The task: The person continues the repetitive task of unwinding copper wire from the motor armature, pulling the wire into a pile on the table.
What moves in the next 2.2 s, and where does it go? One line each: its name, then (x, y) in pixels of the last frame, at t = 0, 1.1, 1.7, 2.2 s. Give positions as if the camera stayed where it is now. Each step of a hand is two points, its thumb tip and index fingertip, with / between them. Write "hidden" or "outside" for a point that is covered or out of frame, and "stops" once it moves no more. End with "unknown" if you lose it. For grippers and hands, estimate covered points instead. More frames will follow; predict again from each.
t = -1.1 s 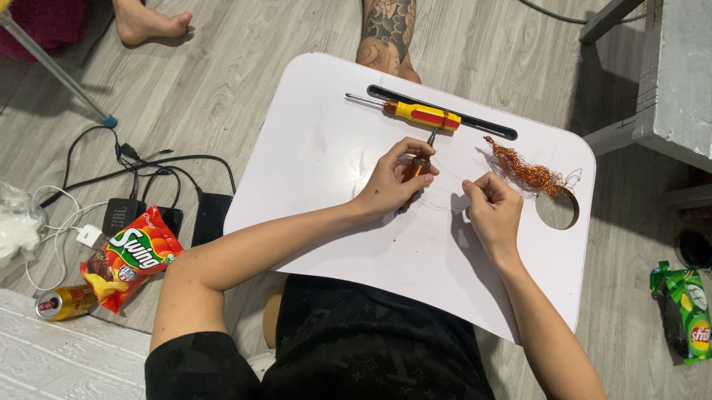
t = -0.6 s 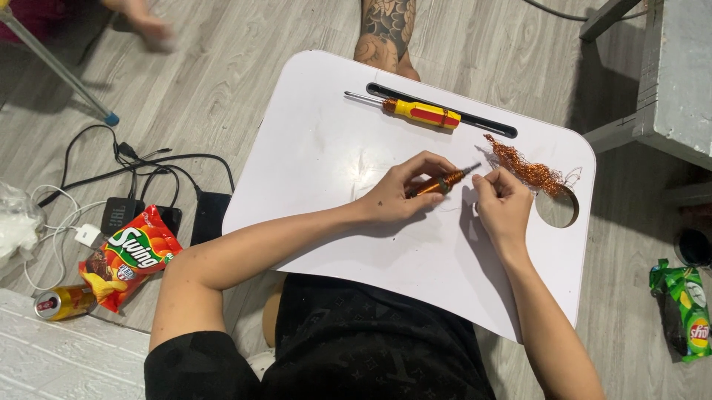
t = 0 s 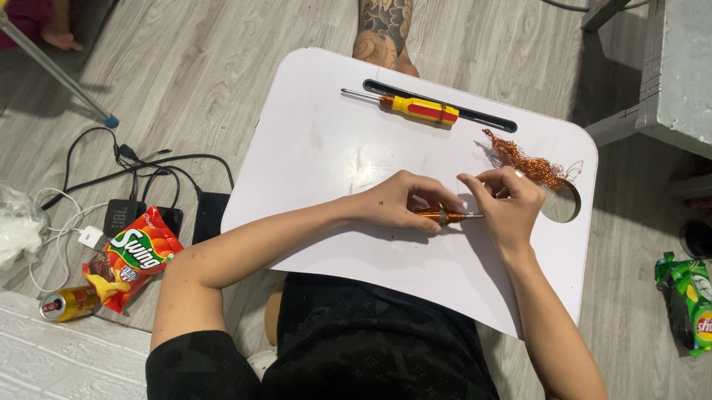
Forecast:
copper-wound motor armature: (441, 217) (441, 186) (431, 180) (434, 210)
left hand: (440, 232)/(462, 204) (443, 200)/(445, 184) (438, 183)/(443, 165) (435, 218)/(450, 170)
right hand: (461, 173)/(476, 182) (478, 175)/(491, 196) (460, 178)/(462, 183) (451, 180)/(465, 191)

